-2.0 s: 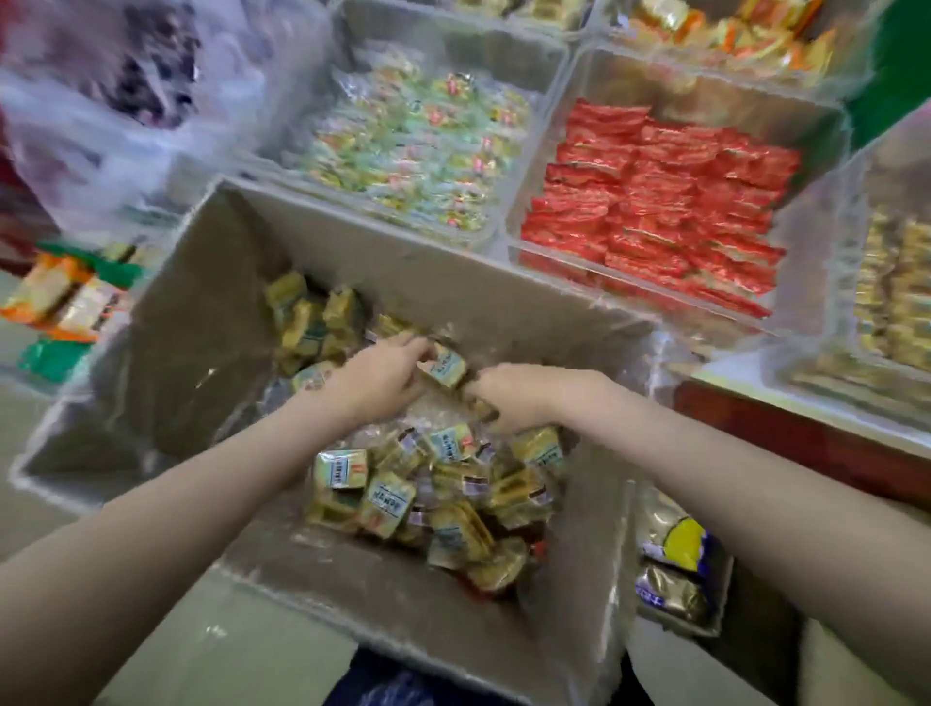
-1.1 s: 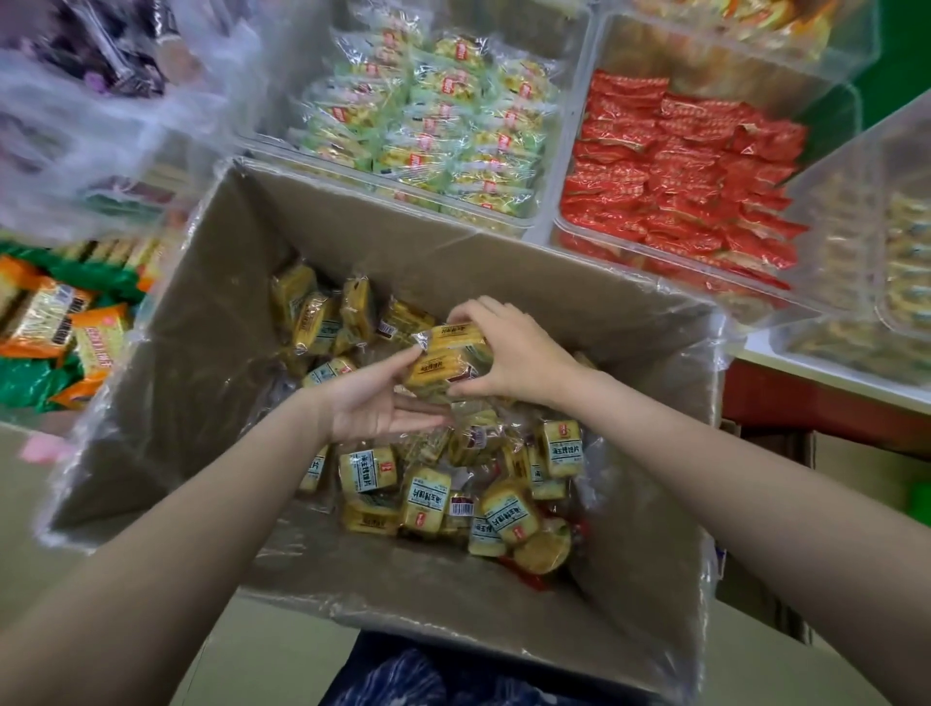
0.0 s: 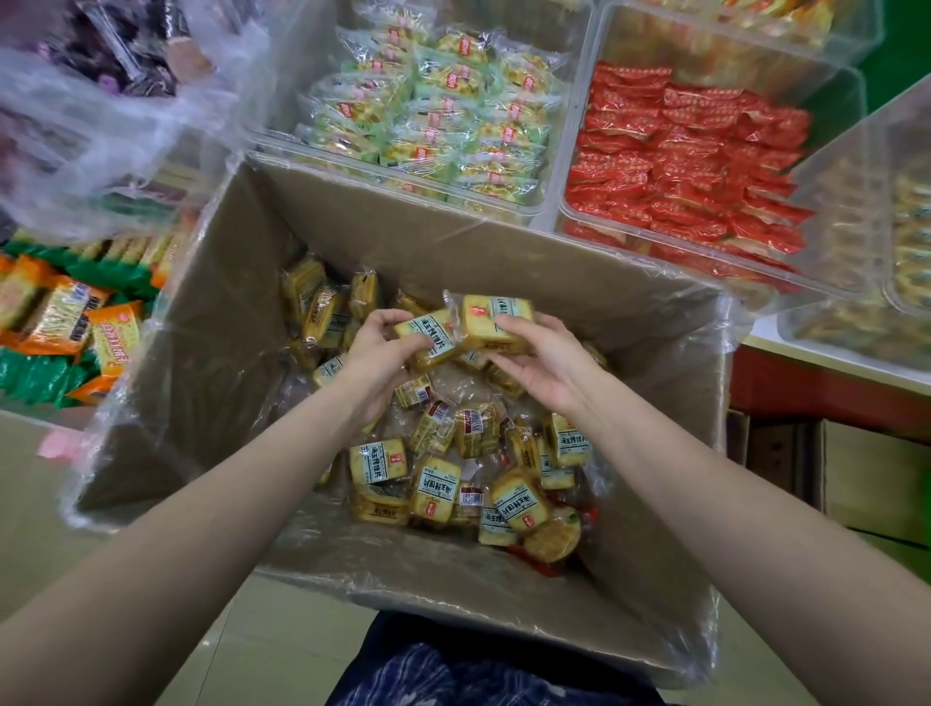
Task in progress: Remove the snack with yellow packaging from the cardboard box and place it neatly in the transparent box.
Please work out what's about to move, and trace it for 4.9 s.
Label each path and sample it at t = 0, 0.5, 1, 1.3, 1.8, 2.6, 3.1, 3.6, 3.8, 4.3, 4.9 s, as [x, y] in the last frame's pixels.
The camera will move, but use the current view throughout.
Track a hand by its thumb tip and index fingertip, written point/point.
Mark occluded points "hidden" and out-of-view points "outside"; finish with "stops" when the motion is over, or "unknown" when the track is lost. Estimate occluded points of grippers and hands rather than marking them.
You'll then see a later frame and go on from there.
stack of yellow snack packets: [492, 322] [469, 357] [571, 419] [551, 422] [512, 375] [493, 345] [515, 403] [642, 351] [861, 343] outside outside
left hand: [433, 339]/[418, 317] [452, 320]/[473, 324] [480, 433]/[483, 396] [433, 397]/[466, 385] [418, 370]/[449, 350] [455, 358]/[473, 333] [463, 454]/[463, 430] [586, 325]/[584, 326] [908, 317]/[796, 311] outside outside
right hand: [492, 322]/[508, 318] [459, 333]/[449, 345] [572, 430]/[539, 366] [547, 433]/[505, 388] [525, 382]/[510, 337] [496, 317]/[457, 334] [498, 414]/[483, 400] [660, 396]/[594, 299] [853, 396]/[778, 232] outside outside

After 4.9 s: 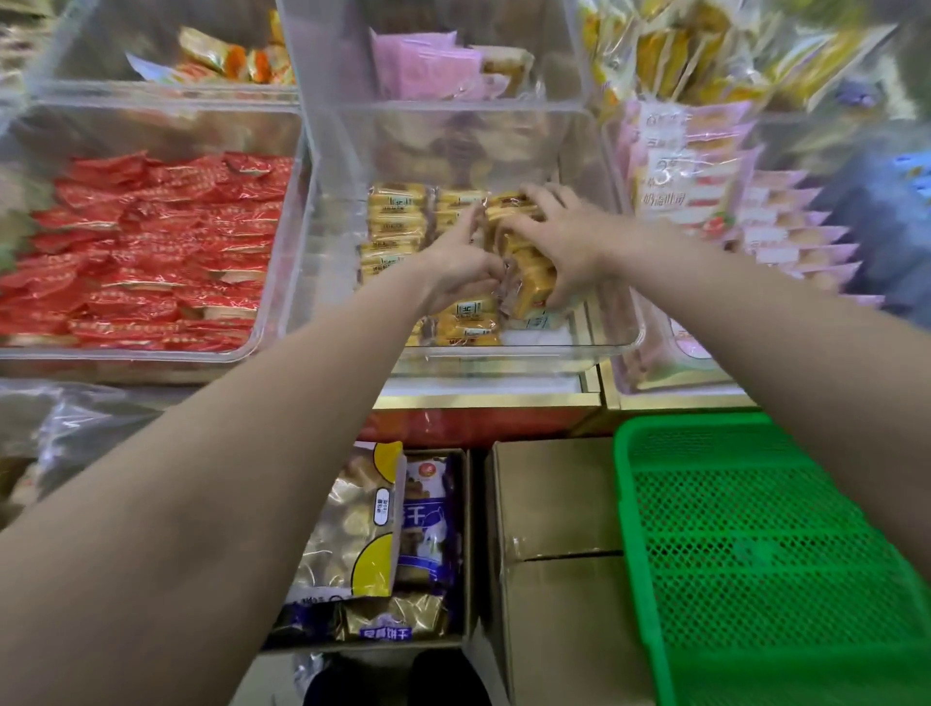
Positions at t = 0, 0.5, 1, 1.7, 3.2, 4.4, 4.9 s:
stack of yellow snack packets: [527, 269] [536, 270] [529, 296] [529, 295] [532, 296] [532, 287] [535, 302]
single yellow snack packet: [509, 207] [502, 204] [502, 204] [502, 204] [502, 204] [502, 204] [474, 205]
left hand: [505, 278]/[493, 203] [503, 240]/[486, 235] [501, 283]/[490, 271] [512, 339]/[504, 337] [504, 348]/[517, 347] [494, 340]/[508, 343] [431, 305]/[446, 292]
right hand: [543, 314]/[499, 215] [533, 308]/[530, 240] [534, 340]/[524, 288] [529, 332]/[508, 305] [540, 339]/[516, 329] [520, 331]/[524, 339] [489, 221]/[487, 178]

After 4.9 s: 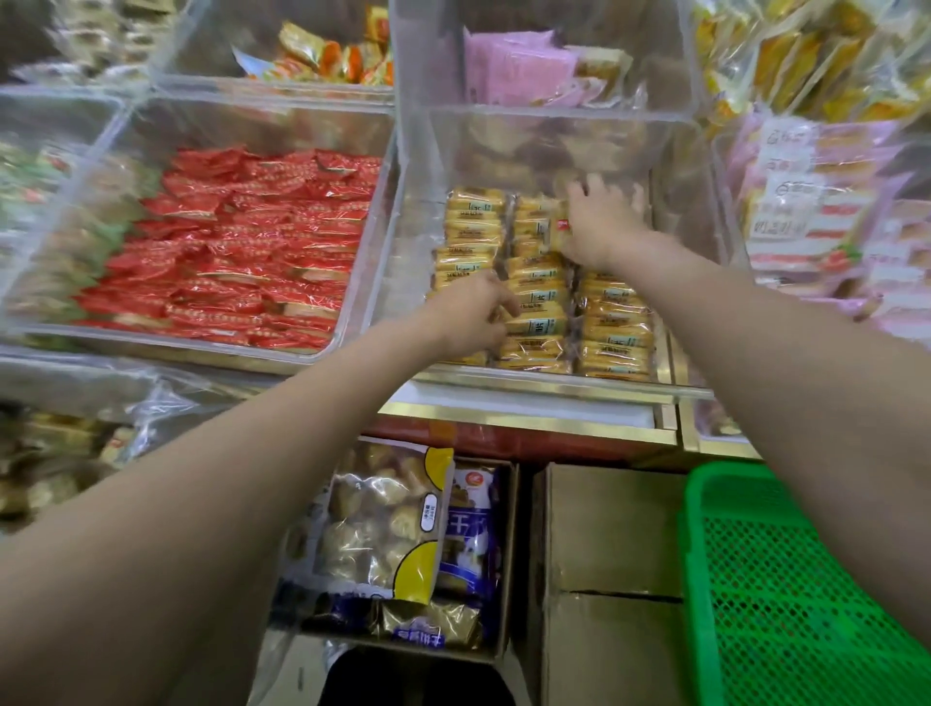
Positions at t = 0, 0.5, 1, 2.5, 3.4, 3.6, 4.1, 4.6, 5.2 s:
single yellow snack packet: [570, 226] [352, 227] [351, 335] hidden hidden hidden hidden hidden hidden
stack of yellow snack packets: hidden hidden hidden [141, 468] [52, 481] [8, 473] outside outside outside
left hand: [502, 320]/[518, 306] [277, 315]/[312, 302] [355, 304]/[387, 296] outside/[11, 477] outside outside outside outside outside
right hand: [569, 235]/[571, 189] [420, 255]/[436, 205] [422, 349]/[421, 318] [141, 471]/[171, 429] [22, 506]/[57, 470] outside/[7, 467] outside outside outside

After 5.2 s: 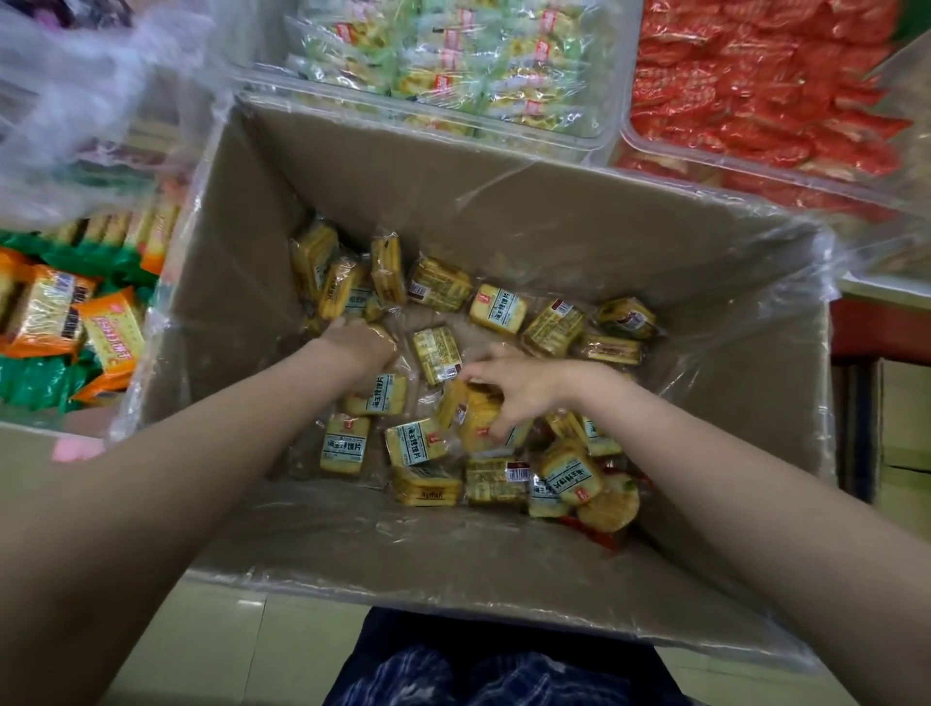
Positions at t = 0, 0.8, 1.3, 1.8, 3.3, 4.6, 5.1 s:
stack of yellow snack packets: [480, 415] [513, 402] [488, 386] [761, 261] outside hidden hidden
left hand: [367, 381]/[379, 362] [362, 425]/[388, 410] [422, 397]/[425, 381] [709, 193]/[667, 228] outside [328, 274]/[325, 230] [370, 295]/[361, 229]
right hand: [485, 442]/[452, 384] [495, 413]/[494, 345] [475, 396]/[470, 336] outside/[745, 235] [929, 133]/outside [411, 283]/[352, 251] [428, 309]/[439, 279]

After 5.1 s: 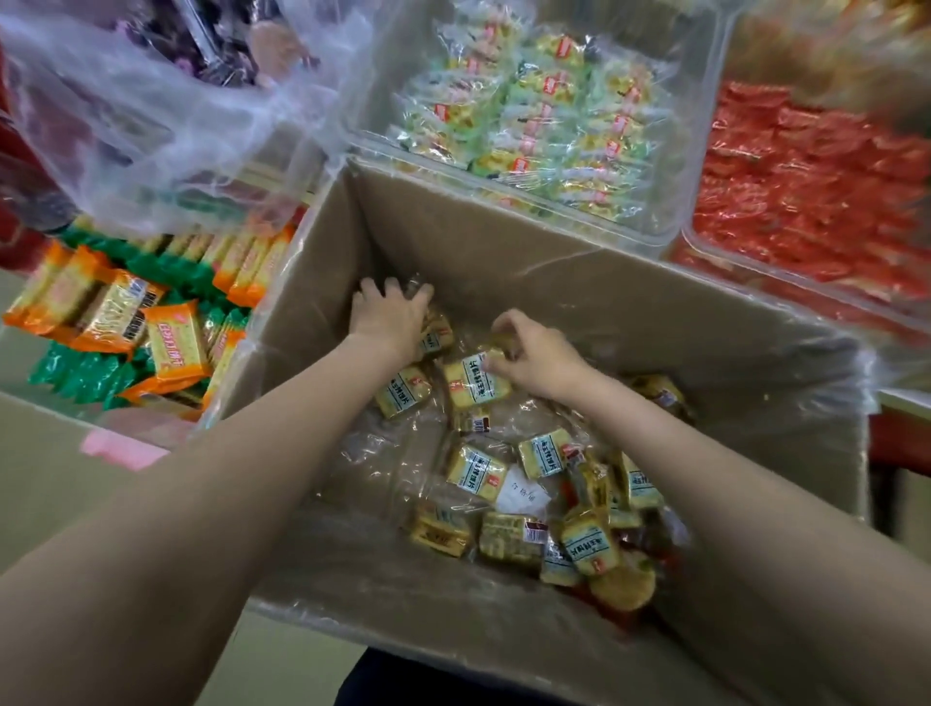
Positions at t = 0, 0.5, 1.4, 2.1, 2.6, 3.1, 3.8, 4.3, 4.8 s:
stack of yellow snack packets: [476, 378] [544, 373] [559, 362] [536, 409] [592, 381] outside outside outside outside
left hand: [421, 339]/[423, 276] [472, 366]/[479, 323] [463, 364]/[447, 344] [406, 399]/[404, 359] [531, 397]/[521, 385] outside outside outside [824, 306]/[810, 302]
right hand: [478, 361]/[490, 334] [533, 369]/[519, 362] [557, 345]/[527, 348] [541, 401]/[506, 400] [637, 373]/[539, 357] outside outside outside outside

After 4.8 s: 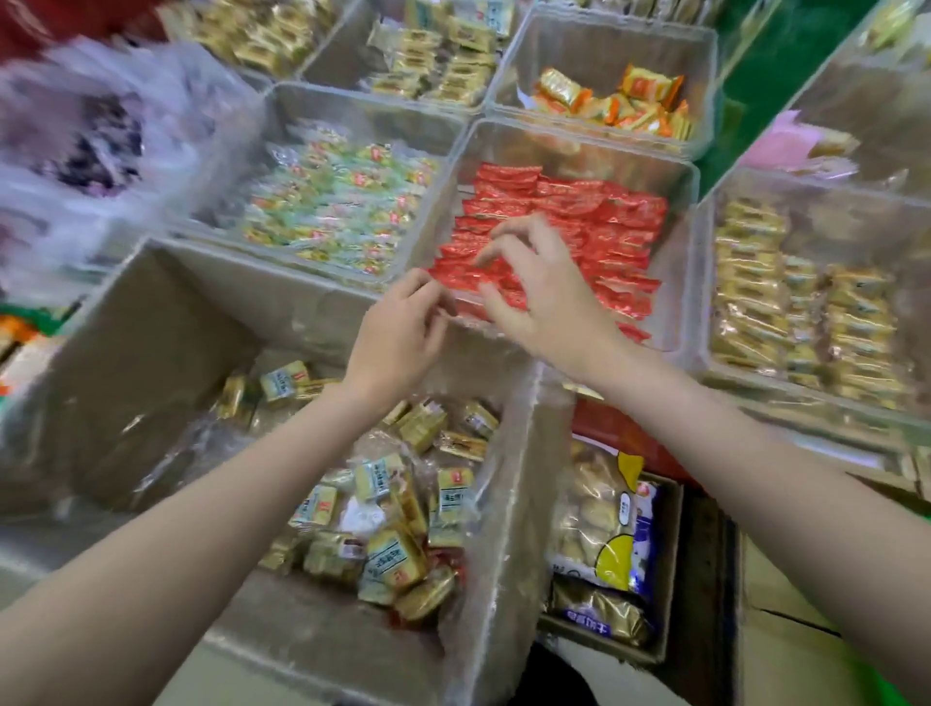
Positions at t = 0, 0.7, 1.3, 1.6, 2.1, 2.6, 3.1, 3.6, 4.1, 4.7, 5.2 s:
stack of yellow snack packets: hidden [303, 413] [335, 412] [303, 420] [311, 463] [336, 428] [369, 420] [366, 427] [287, 388] [484, 369] [863, 344]
left hand: [437, 315]/[447, 315] [252, 410]/[241, 372] [262, 415]/[264, 406] [275, 418]/[283, 412] [273, 395]/[279, 388] [311, 404]/[308, 393] [353, 441]/[349, 422] [310, 448]/[322, 431] [251, 388]/[276, 394] [491, 305]/[457, 357] [845, 209]/[834, 282]
right hand: [480, 280]/[482, 267] [328, 433]/[311, 398] [299, 416]/[336, 409] [281, 415]/[294, 401] [288, 469]/[304, 439] [318, 418]/[338, 421] [360, 405]/[357, 413] [357, 412]/[352, 419] [270, 369]/[278, 373] [468, 400]/[451, 334] [844, 380]/[839, 272]

